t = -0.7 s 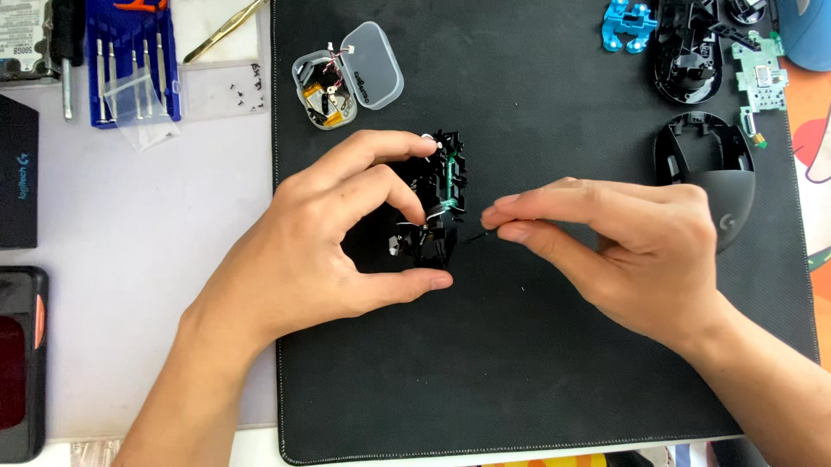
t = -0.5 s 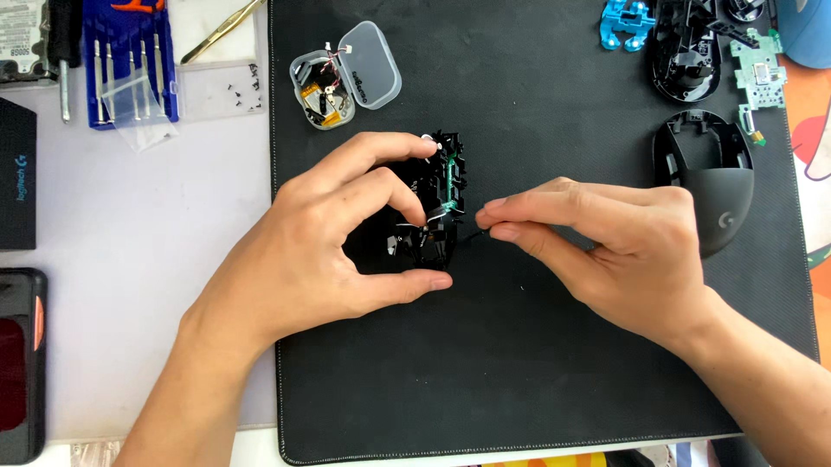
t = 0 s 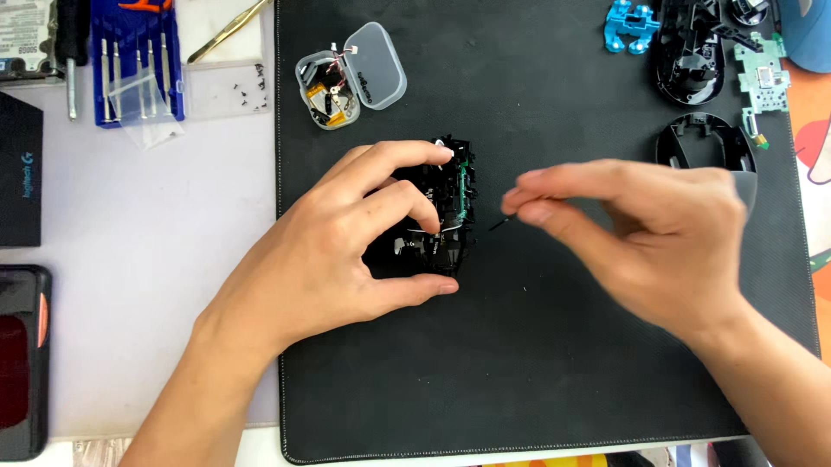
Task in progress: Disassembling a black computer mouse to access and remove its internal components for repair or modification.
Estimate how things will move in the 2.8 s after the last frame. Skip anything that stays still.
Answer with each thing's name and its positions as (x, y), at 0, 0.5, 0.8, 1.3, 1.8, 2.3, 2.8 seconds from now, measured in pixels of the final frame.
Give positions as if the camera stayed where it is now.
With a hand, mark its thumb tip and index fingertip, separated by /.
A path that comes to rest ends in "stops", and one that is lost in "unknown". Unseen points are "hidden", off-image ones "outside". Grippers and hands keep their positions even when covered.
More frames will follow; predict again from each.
left hand: (451, 286)/(425, 243) (450, 287)/(424, 242) (452, 287)/(425, 240) (456, 295)/(429, 241) (483, 257)/(481, 238) (250, 108)/(243, 102) (147, 84)/(151, 73)
right hand: (524, 197)/(525, 186) (550, 197)/(502, 196) (486, 245)/(480, 239) (508, 229)/(509, 229) (507, 235)/(511, 254) (520, 218)/(510, 224) (514, 231)/(506, 233)

